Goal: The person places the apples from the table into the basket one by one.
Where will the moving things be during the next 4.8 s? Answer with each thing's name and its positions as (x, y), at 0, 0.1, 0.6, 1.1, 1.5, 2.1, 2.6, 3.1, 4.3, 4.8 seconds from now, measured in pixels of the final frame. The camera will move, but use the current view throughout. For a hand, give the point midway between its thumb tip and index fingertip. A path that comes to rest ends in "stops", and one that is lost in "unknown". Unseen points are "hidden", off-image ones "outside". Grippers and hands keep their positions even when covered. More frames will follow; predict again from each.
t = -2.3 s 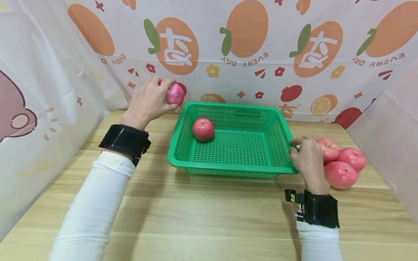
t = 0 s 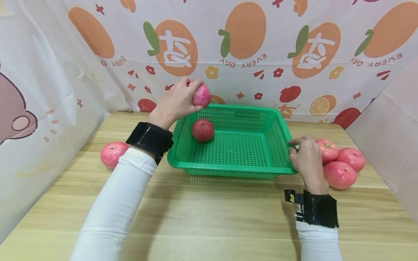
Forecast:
mottled purple-pink apple: (200, 96) (201, 96) (209, 98) (213, 101) (215, 105) (218, 107) (219, 109) (220, 111) (223, 117) (225, 119)
left hand: (191, 95) (192, 96) (200, 97) (205, 101) (207, 104) (210, 107) (209, 109) (211, 110) (215, 116) (216, 119)

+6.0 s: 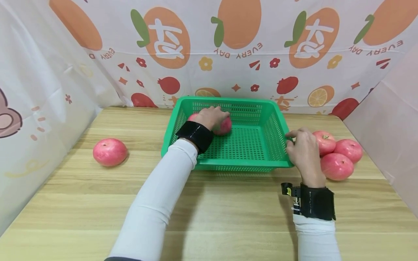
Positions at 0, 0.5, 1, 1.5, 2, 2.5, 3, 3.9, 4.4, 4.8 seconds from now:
left hand: (212, 120) (213, 121) (213, 121) (214, 121) (215, 120) (217, 115) (214, 116) (202, 115) (194, 115) (192, 115)

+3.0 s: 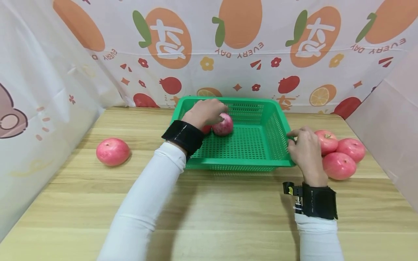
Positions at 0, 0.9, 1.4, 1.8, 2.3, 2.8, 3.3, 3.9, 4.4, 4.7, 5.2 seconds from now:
left hand: (215, 116) (203, 115) (196, 114) (194, 115) (185, 112) (179, 114) (170, 116) (161, 120) (149, 123) (142, 127) (131, 131)

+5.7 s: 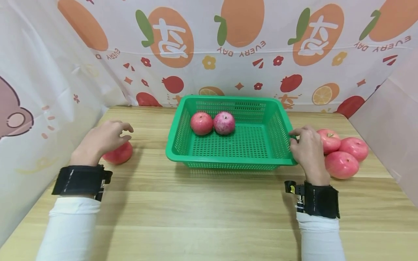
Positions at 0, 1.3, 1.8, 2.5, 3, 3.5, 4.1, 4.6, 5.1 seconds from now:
pinkish-red apple: (117, 152) (119, 150) (121, 150) (122, 149) (124, 134) (127, 130) (141, 119) (149, 114) (159, 110)
left hand: (118, 135) (116, 146) (117, 148) (118, 149) (117, 134) (121, 130) (136, 119) (143, 115) (153, 111)

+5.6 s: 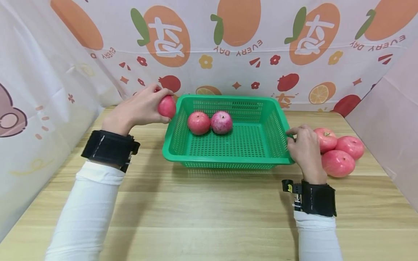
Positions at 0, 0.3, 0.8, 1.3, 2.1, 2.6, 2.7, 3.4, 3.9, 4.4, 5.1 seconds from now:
pinkish-red apple: (165, 107) (172, 106) (182, 105) (194, 104) (214, 106) (221, 109) (223, 109) (233, 110) (238, 111) (243, 113) (246, 115)
left hand: (160, 108) (166, 105) (175, 105) (188, 104) (209, 108) (216, 110) (217, 110) (227, 112) (232, 114) (237, 116) (239, 117)

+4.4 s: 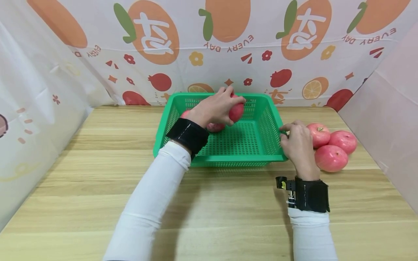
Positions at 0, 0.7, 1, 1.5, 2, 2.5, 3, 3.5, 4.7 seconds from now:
pinkish-red apple: (235, 111) (238, 113) (240, 112) (240, 116) (241, 119) (241, 122) stops

